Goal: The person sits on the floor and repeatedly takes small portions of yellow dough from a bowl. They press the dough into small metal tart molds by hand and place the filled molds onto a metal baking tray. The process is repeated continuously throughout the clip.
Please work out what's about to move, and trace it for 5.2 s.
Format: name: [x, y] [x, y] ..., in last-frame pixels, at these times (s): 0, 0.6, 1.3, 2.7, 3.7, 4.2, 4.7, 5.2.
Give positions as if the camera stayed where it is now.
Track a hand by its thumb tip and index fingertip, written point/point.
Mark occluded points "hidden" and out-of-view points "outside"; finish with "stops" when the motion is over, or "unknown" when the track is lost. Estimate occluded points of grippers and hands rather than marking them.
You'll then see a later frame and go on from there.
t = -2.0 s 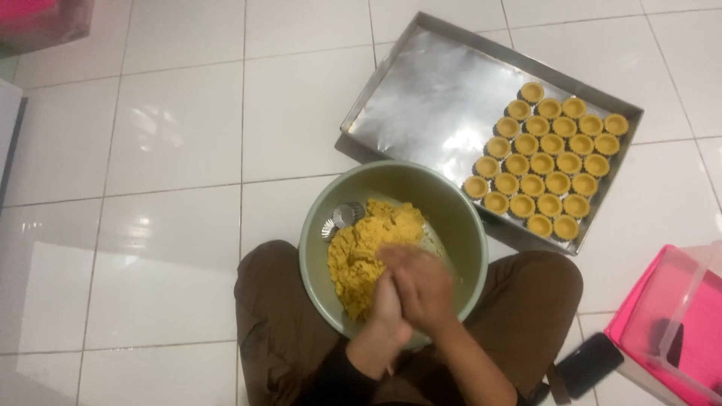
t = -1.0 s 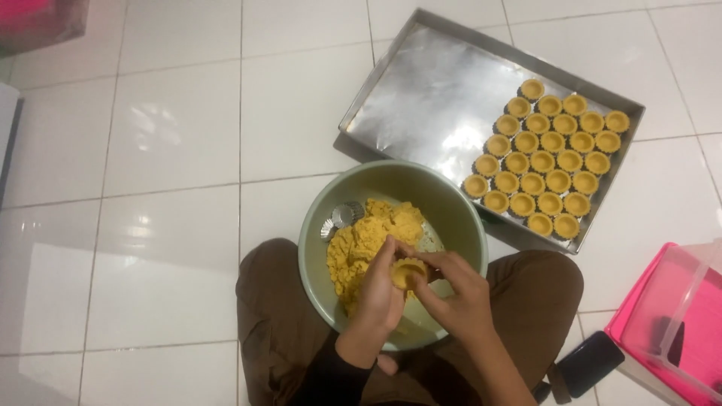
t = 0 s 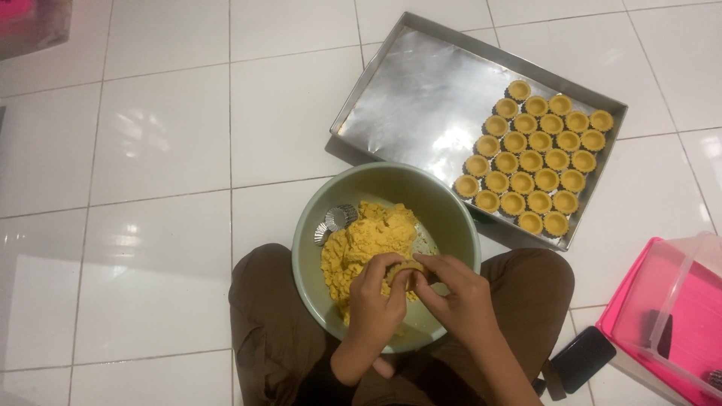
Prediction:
fluted metal tart mold lined with dough: [406, 270] [410, 272] [410, 270] [408, 265] [405, 265] [404, 264] [399, 262] [390, 262]
left hand: [404, 271]/[403, 262] [410, 271]/[409, 262] [404, 271]/[405, 261] [413, 266]/[401, 260] [407, 262]/[404, 253] [399, 265]/[404, 251] [395, 262]/[394, 254] [392, 258]/[383, 249]
right hand: [416, 276]/[415, 257] [419, 276]/[415, 258] [415, 280]/[425, 234] [416, 274]/[429, 221] [412, 275]/[431, 219] [411, 273]/[424, 219] [403, 273]/[416, 215] [403, 273]/[404, 247]

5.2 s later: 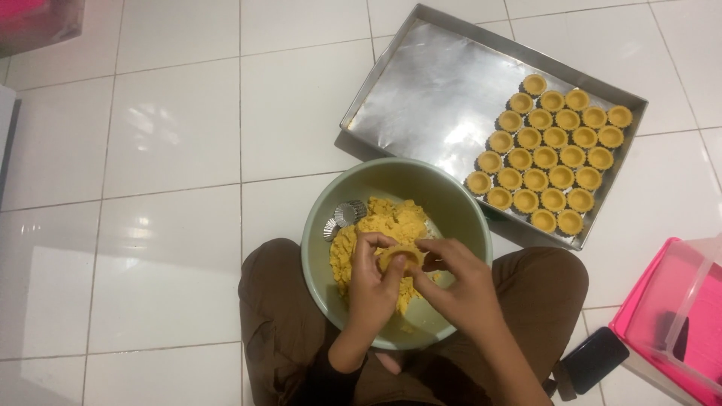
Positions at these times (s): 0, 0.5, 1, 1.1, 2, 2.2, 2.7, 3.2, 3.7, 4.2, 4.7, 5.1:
fluted metal tart mold lined with dough: [400, 258] [408, 260] [410, 257] [412, 256] [419, 273] [431, 279] [447, 211] [459, 159] [465, 164] stops
left hand: [402, 255]/[393, 246] [403, 262]/[406, 250] [410, 261]/[411, 250] [409, 260]/[411, 248] [418, 248]/[435, 241] [419, 250]/[439, 239] [419, 209]/[442, 215] [327, 216]/[337, 221] [353, 213]/[351, 211] [353, 212]/[352, 200] [350, 213]/[354, 205] [337, 213]/[349, 210]
right hand: [414, 270]/[415, 244] [415, 265]/[413, 248] [424, 265]/[421, 240] [421, 266]/[422, 240] [412, 264]/[400, 243] [421, 262]/[410, 249] [421, 220]/[423, 242] [463, 150]/[462, 164] [393, 261]/[415, 217] [395, 249]/[415, 235] [426, 289]/[428, 278] [413, 330]/[430, 318]

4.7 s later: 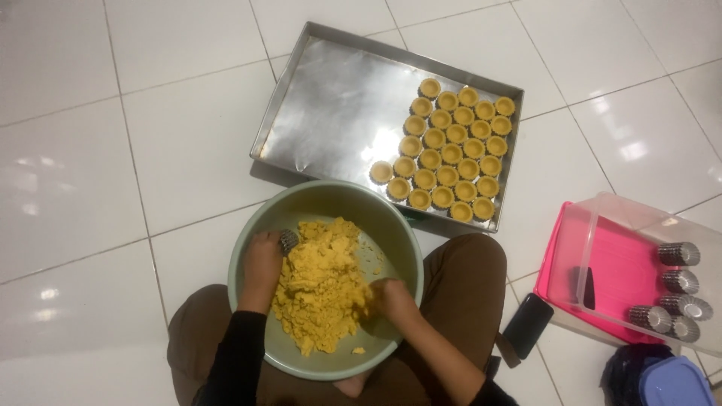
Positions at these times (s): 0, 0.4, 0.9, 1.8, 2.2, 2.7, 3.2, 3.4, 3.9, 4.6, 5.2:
fluted metal tart mold: [287, 240] [286, 242] [286, 243] [272, 267] [250, 276] [266, 289] [265, 287] [267, 288] [267, 288] [267, 289] [257, 296]
small portion of yellow dough: hidden hidden hidden hidden [389, 290] [380, 295] [381, 295] [381, 295] [382, 294] [371, 295] hidden
left hand: [276, 245]/[279, 235] [262, 248]/[274, 242] [270, 244]/[274, 244] [263, 268]/[259, 266] [238, 282]/[232, 283] [254, 294]/[248, 295] [253, 290]/[248, 294] [253, 291]/[249, 294] [253, 290]/[250, 294] [255, 290]/[253, 292] [241, 294]/[245, 294]
right hand: [368, 303]/[368, 291] [364, 347]/[378, 329] [382, 348]/[382, 349] [397, 333]/[395, 340] [379, 301]/[379, 292] [388, 306]/[387, 311] [401, 307]/[399, 309] [406, 308]/[401, 310] [395, 304]/[392, 305] [354, 287]/[355, 298] [355, 254]/[367, 283]

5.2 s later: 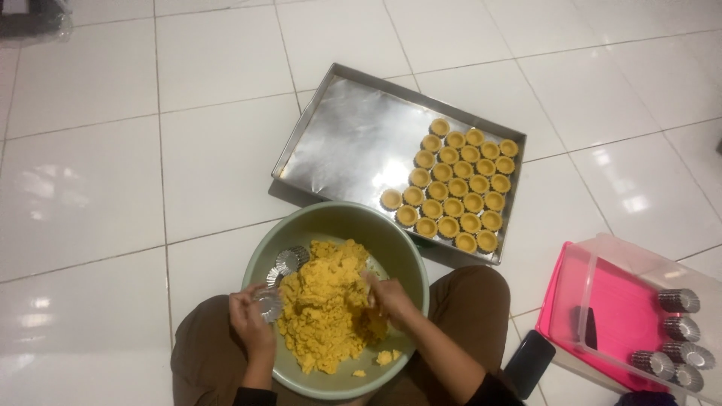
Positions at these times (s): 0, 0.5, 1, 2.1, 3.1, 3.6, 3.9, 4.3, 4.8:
fluted metal tart mold: [267, 304] hidden hidden [343, 291] [347, 291] [346, 296] [347, 299] [341, 301] [343, 304]
left hand: [253, 302]/[257, 301] [325, 280]/[335, 281] [330, 261]/[341, 268] [348, 290]/[335, 284] [342, 293]/[338, 287] [337, 296]/[336, 288] [340, 301]/[338, 290] [335, 303]/[332, 292] [337, 306]/[337, 293]
right hand: [364, 270]/[374, 299] [318, 293]/[310, 272] [342, 259]/[330, 255] [352, 296]/[355, 266] [356, 297]/[368, 256] [353, 304]/[366, 258] [356, 302]/[361, 255] [349, 305]/[358, 256] [352, 304]/[355, 257]

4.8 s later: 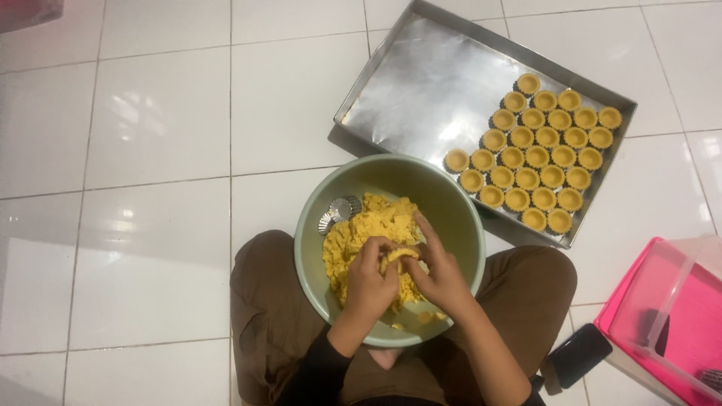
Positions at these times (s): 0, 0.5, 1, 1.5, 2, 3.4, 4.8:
right hand: [409, 260]/[419, 213] [410, 257]/[417, 206] [408, 258]/[417, 210] [402, 259]/[421, 214] [409, 261]/[420, 214] [412, 262]/[415, 215] [405, 264]/[407, 222]

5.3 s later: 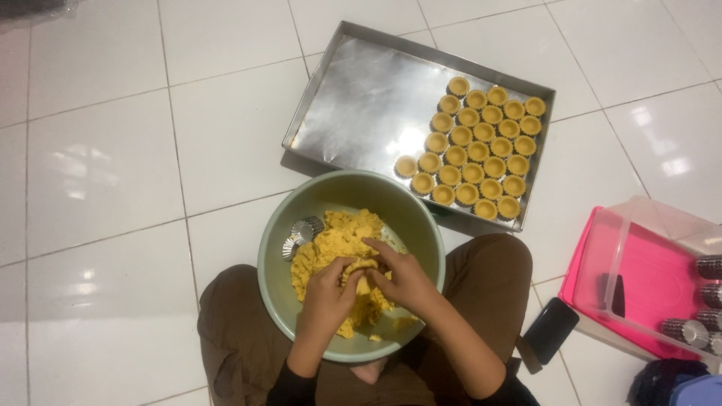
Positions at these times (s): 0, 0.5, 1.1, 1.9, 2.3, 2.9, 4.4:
fluted metal tart mold: [361, 268] [363, 271] [363, 269] [356, 275] [353, 277] hidden [357, 283]
small portion of yellow dough: [361, 266] [363, 268] [363, 267] [356, 273] [353, 275] hidden [357, 282]
left hand: [358, 272]/[360, 266] [352, 276]/[358, 262] [354, 276]/[358, 269] [366, 313]/[362, 270] [353, 275]/[361, 267] [349, 264]/[346, 264] [356, 280]/[362, 264]
right hand: [371, 273]/[364, 239] [370, 275]/[362, 242] [370, 274]/[362, 238] [340, 297]/[340, 298] [367, 262]/[359, 279] [352, 277]/[349, 259] [366, 267]/[353, 254]

